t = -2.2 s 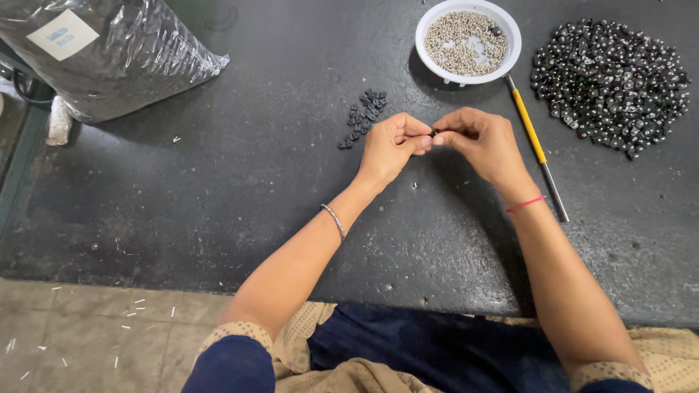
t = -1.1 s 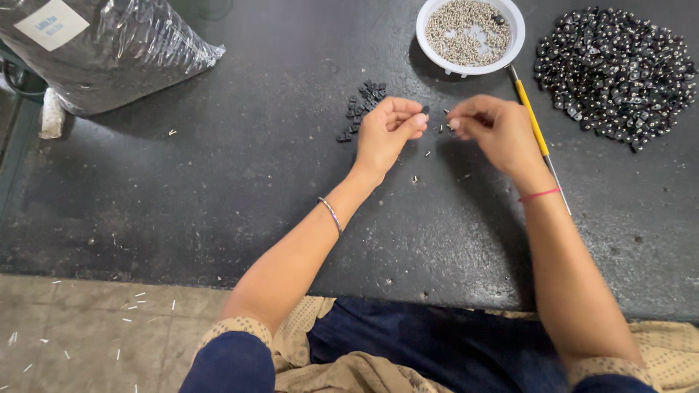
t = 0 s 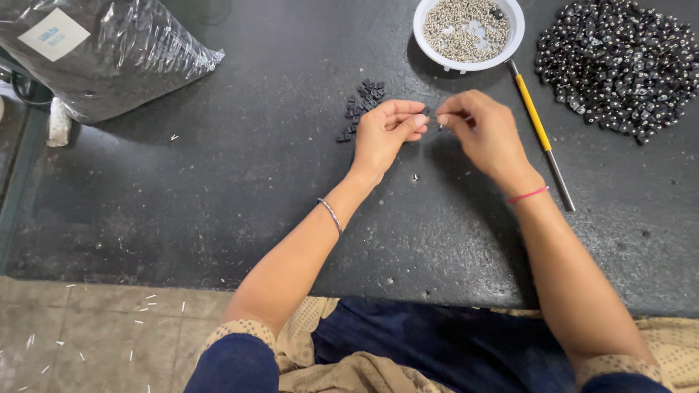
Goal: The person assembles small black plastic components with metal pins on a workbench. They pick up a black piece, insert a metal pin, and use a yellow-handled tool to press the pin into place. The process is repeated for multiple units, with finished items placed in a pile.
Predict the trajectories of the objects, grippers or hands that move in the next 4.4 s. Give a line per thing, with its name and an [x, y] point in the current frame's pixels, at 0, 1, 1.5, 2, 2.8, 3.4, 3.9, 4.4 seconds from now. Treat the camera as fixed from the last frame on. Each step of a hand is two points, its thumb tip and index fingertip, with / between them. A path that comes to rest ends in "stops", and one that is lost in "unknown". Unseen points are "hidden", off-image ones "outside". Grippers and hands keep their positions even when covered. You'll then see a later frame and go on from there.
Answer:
yellow-handled metal tool: [542, 135] [542, 135] [542, 135] [542, 135] [563, 117] [567, 113] [577, 126] [520, 118]
small black plastic piece: [426, 111] [430, 120] [432, 123] [432, 123] [417, 99] [416, 101] [415, 102] [410, 98]
small metal pin: [438, 118] [435, 117] [435, 121] [435, 121] [416, 99] [415, 101] [413, 99] [411, 97]
left hand: [422, 119]/[421, 108] [424, 125]/[424, 119] [426, 128]/[427, 123] [428, 130]/[426, 125] [411, 106]/[416, 93] [409, 104]/[415, 95] [409, 105]/[413, 96] [404, 101]/[410, 91]
right hand: [441, 121]/[443, 114] [441, 121]/[439, 109] [447, 120]/[437, 115] [446, 120]/[435, 116] [548, 90]/[554, 82] [547, 83]/[551, 74] [541, 96]/[544, 87] [487, 104]/[492, 95]

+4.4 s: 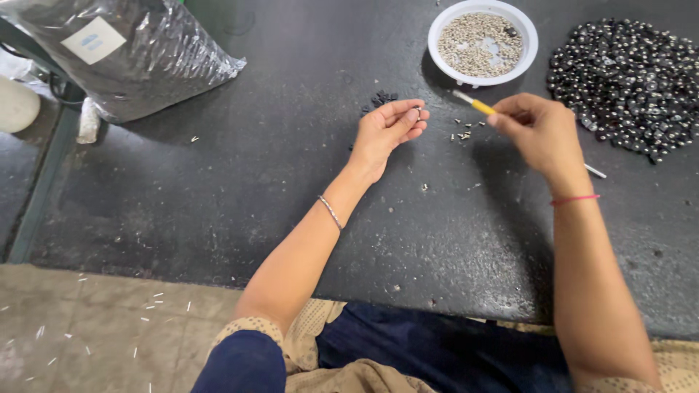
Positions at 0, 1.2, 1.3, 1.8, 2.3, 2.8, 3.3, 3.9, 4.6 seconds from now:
yellow-handled metal tool: [528, 133] [497, 139] [497, 140] [500, 142] [499, 141] [497, 138] stops
right hand: [495, 119]/[501, 110] [459, 136]/[465, 124] [458, 138]/[465, 127] [461, 132]/[464, 131] [465, 134]/[471, 127] [465, 135]/[474, 127] [471, 137]/[480, 126] stops

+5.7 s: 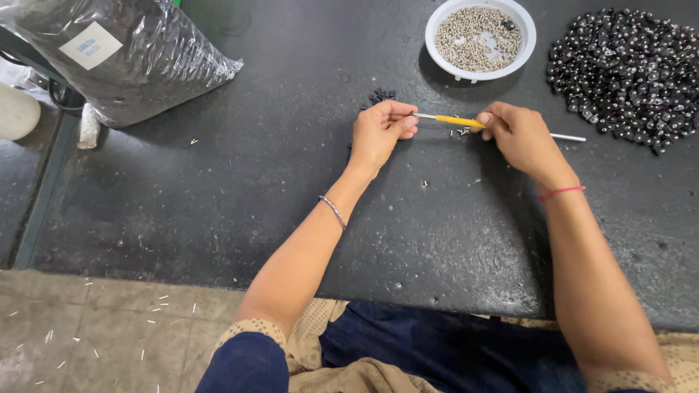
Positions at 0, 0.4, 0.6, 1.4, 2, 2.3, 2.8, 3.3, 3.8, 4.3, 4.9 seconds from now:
yellow-handled metal tool: [499, 127] [499, 126] [498, 125] [496, 130] [510, 121] [522, 126] [520, 139] [520, 139] [520, 139] [523, 139] [539, 110]
left hand: [414, 118]/[414, 111] [413, 118]/[414, 110] [413, 118]/[414, 110] [412, 117]/[414, 109] [412, 116]/[413, 106] [422, 126]/[427, 109] [435, 134]/[426, 99] [405, 107]/[394, 81] [334, 71]/[334, 65] [365, 108]/[358, 105] [408, 117]/[401, 109]
right hand: [480, 120]/[483, 121] [475, 132]/[487, 121] [482, 122]/[486, 119] [473, 127]/[485, 122] [493, 114]/[495, 114] [501, 111]/[507, 105] [490, 112]/[490, 105] [568, 82]/[632, 49] [592, 85]/[612, 65] [488, 110]/[488, 107] [464, 136]/[463, 126]

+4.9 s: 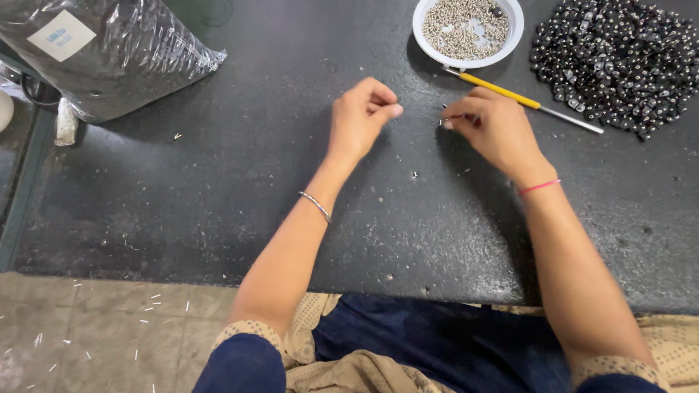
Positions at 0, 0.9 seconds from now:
small black plastic piece: [391, 105] [410, 112]
left hand: [395, 107]/[388, 99] [405, 119]/[408, 105]
right hand: [451, 126]/[449, 115] [462, 114]/[458, 104]

